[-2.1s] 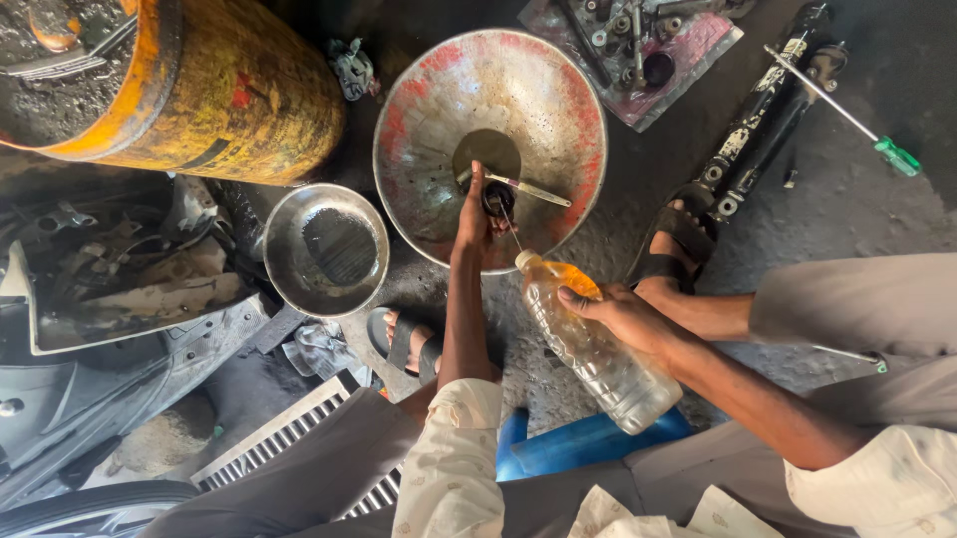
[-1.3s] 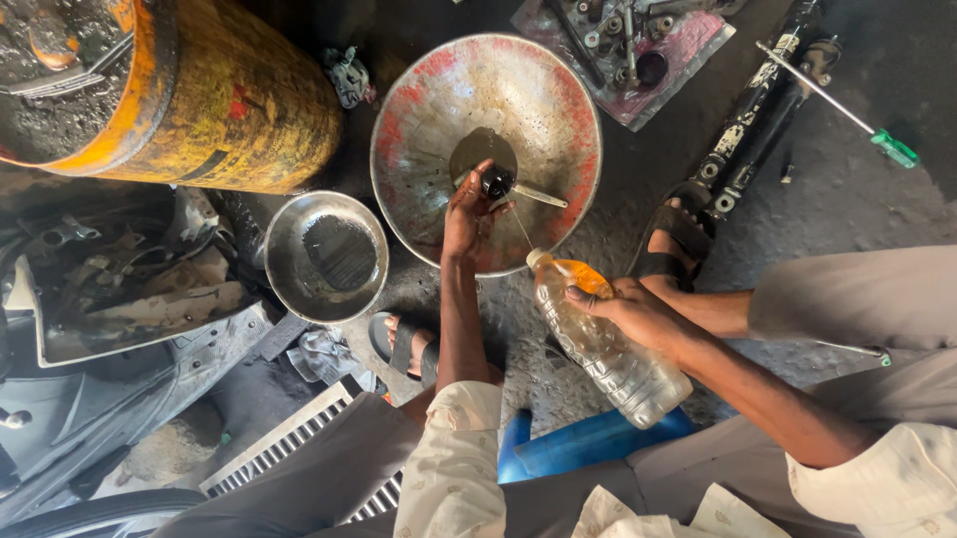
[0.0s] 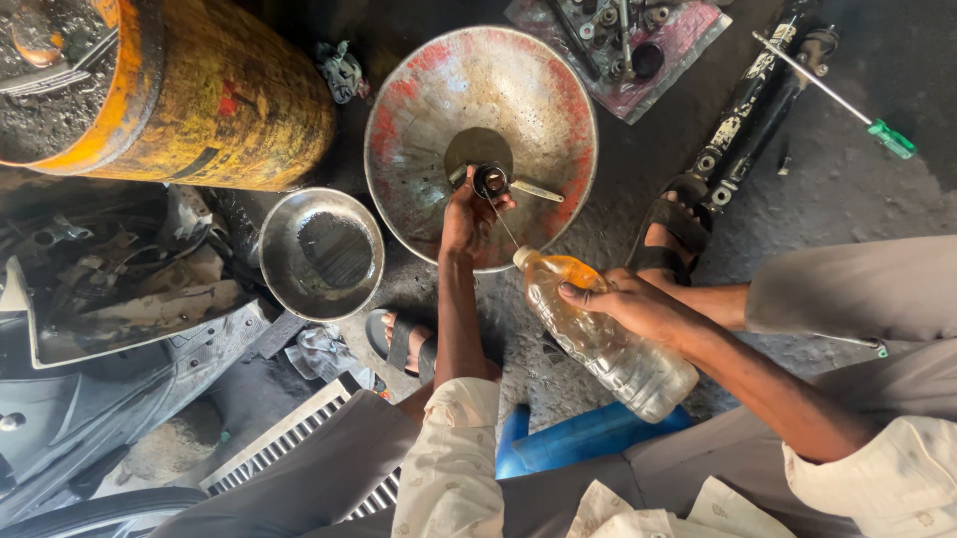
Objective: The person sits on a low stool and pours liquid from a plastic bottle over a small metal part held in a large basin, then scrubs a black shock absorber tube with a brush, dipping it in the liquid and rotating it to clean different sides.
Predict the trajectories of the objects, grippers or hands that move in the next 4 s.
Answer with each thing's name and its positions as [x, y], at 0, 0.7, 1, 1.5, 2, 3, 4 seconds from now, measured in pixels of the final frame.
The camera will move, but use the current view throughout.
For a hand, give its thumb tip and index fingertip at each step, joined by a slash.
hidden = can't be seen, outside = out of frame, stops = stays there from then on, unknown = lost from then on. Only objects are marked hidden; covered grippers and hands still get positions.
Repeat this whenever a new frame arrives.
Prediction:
clear plastic bottle: [606, 333] [609, 328] [614, 322] [616, 323] [615, 317] stops
black cup-shaped part: [490, 182] [496, 179] [499, 178] [499, 171] [499, 170] [501, 166] [495, 161]
left hand: [465, 168]/[496, 171] [469, 165]/[501, 164] [469, 167]/[497, 159] [505, 191]/[494, 153] [503, 182]/[498, 147] [507, 184]/[497, 150] [505, 179]/[485, 136]
right hand: [569, 292]/[579, 317] [573, 290]/[595, 311] [574, 280]/[604, 292] [574, 284]/[598, 305] [573, 279]/[610, 306] [575, 275]/[613, 302] [575, 280]/[617, 300]

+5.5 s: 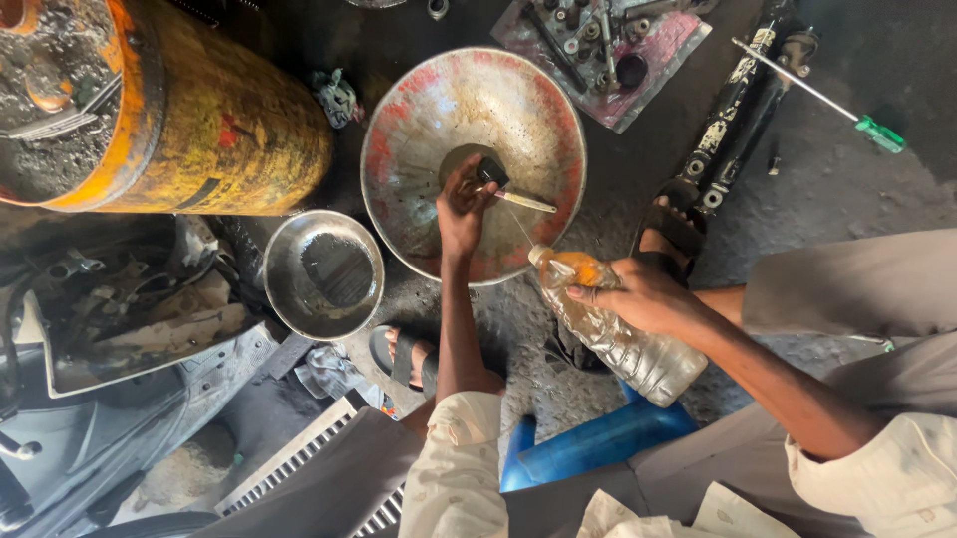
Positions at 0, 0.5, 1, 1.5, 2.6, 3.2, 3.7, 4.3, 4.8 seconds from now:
clear plastic bottle: [618, 324] [615, 324] [615, 342] [587, 353] [708, 273] [595, 261] [589, 222] [575, 205] [606, 282]
black cup-shaped part: [492, 173] [485, 178] [503, 135] [509, 137] [625, 46] stops
left hand: [496, 186]/[479, 155] [468, 173]/[478, 157] [456, 216]/[452, 165] [480, 178]/[461, 148] [449, 212]/[440, 194] [474, 193]/[470, 191] [496, 166]/[494, 166] [503, 151]/[504, 153] [501, 163]/[503, 161]
right hand: [573, 295]/[606, 295] [570, 294]/[588, 293] [588, 354]/[584, 260] [571, 372]/[575, 288] [706, 284]/[705, 267] [572, 257]/[589, 226] [574, 242]/[575, 205] [564, 234]/[562, 200] [565, 260]/[559, 225]

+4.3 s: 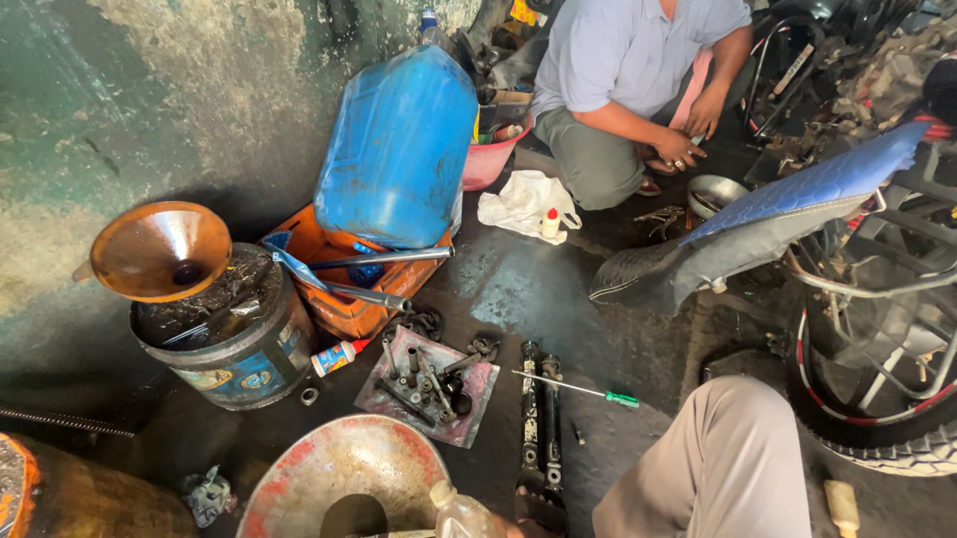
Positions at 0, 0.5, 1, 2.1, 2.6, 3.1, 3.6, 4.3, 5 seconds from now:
clear plastic bottle: [465, 517] outside outside outside outside outside outside outside outside
small metal sleeve: hidden hidden [387, 508] [385, 504] [387, 505] [381, 507] [386, 508] [388, 511] [385, 532]
left hand: [380, 492]/[382, 494] [382, 505]/[383, 503] [400, 510]/[397, 490] [388, 496]/[386, 480] [386, 497]/[388, 484] [373, 493]/[384, 493] [374, 488]/[390, 495] [381, 496]/[395, 491] [375, 512]/[390, 496]
right hand: outside/[452, 518] outside outside outside outside outside outside outside outside

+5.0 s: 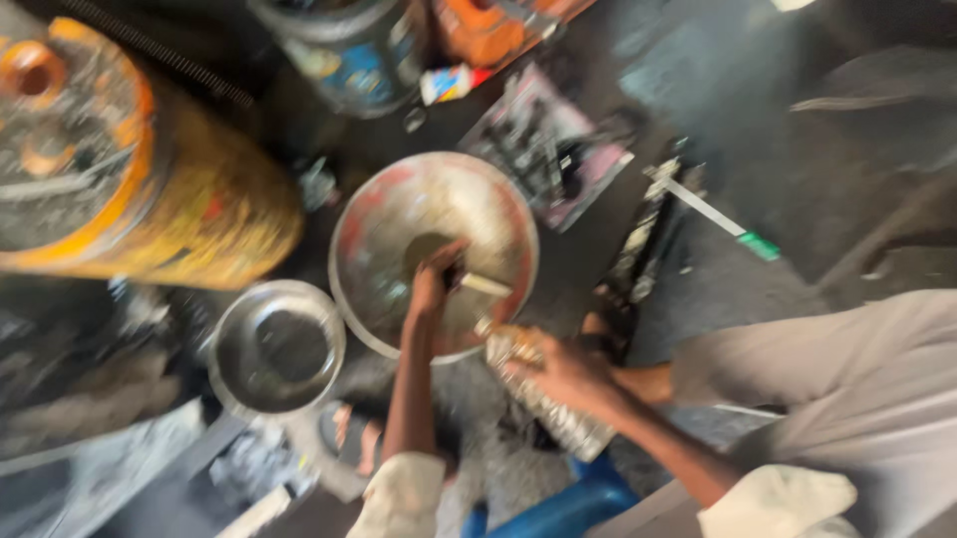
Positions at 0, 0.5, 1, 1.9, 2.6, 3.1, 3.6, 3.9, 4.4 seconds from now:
clear plastic bottle: [546, 389] [501, 369] [501, 366] [511, 372] [605, 356] [612, 348] [606, 354] stops
small metal sleeve: [453, 272] [434, 281] [432, 283] [430, 279] [495, 238] stops
left hand: [448, 254]/[464, 246] [437, 251]/[440, 266] [437, 254]/[445, 263] [438, 251]/[439, 258] [485, 228]/[488, 226] [488, 220]/[490, 223] [484, 225]/[485, 225] [482, 227]/[483, 226] [484, 234]/[487, 217]
right hand: [505, 366]/[518, 332] [473, 366]/[490, 337] [472, 362]/[490, 336] [477, 362]/[486, 331] [564, 338]/[568, 302] [569, 332]/[576, 303] [564, 338]/[571, 311] [563, 341]/[569, 315] [565, 344]/[582, 307]

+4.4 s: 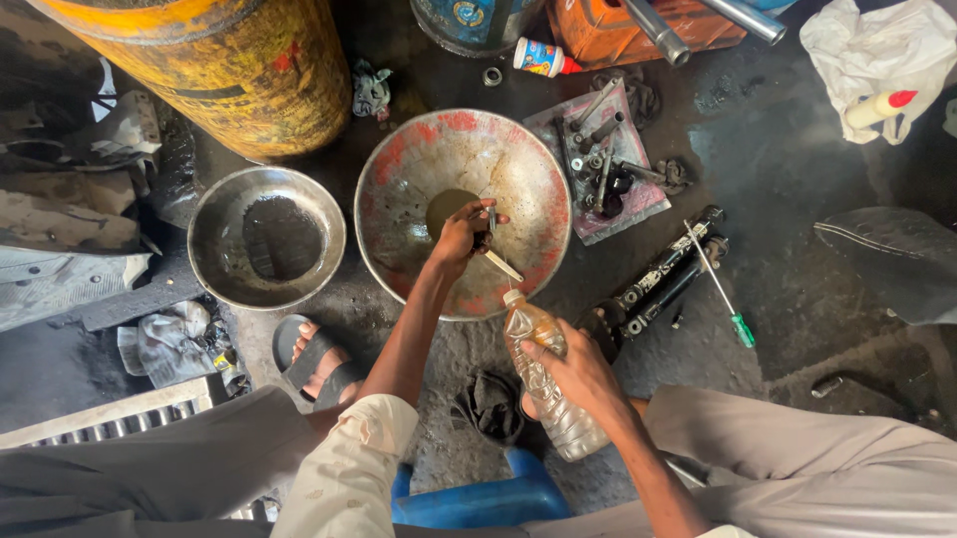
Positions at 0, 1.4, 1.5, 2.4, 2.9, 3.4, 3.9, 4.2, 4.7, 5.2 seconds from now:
clear plastic bottle: [555, 377] [549, 374] [547, 372] [538, 380] [533, 382] [486, 376] [464, 367] [453, 361] stops
small metal sleeve: [492, 220] [486, 221] [484, 223] [479, 220] [475, 231] [433, 244] [419, 232] [407, 233] [408, 230] [411, 226]
left hand: [484, 217]/[493, 202] [487, 233]/[496, 213] [487, 233]/[497, 212] [480, 224]/[483, 208] [465, 223]/[473, 216] [435, 219]/[445, 217] [423, 214]/[431, 208] [420, 214]/[429, 215] [413, 212]/[424, 210] [415, 213]/[425, 209]
right hand: [522, 349]/[549, 322] [521, 342]/[537, 314] [519, 341]/[539, 314] [509, 351]/[538, 315] [504, 355]/[536, 318] [460, 343]/[483, 323] [438, 339]/[463, 315] [431, 331]/[460, 312] [429, 330]/[454, 306] [428, 334]/[453, 316]

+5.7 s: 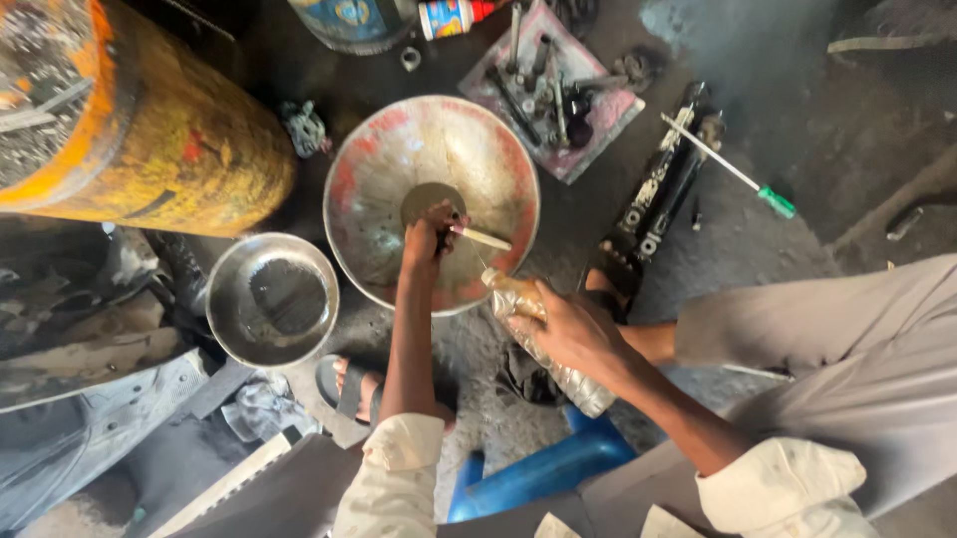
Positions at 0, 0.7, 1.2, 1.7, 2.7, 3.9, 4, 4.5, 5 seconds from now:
clear plastic bottle: [549, 344] [551, 346] [559, 344] [558, 344] [541, 341] [567, 331] stops
small metal sleeve: [450, 229] [453, 221] [456, 220] [454, 220] [471, 163] [465, 214] stops
left hand: [444, 209]/[454, 201] [446, 207]/[456, 201] [447, 207]/[460, 198] [446, 207]/[455, 197] [487, 159]/[479, 149] [452, 199]/[463, 191] [455, 200]/[466, 189] [472, 213]/[461, 186] [478, 215]/[471, 194]
right hand: [513, 321]/[534, 285] [512, 323]/[534, 284] [520, 322]/[541, 280] [521, 324]/[539, 282] [519, 338]/[541, 278] [524, 309]/[541, 272] stops

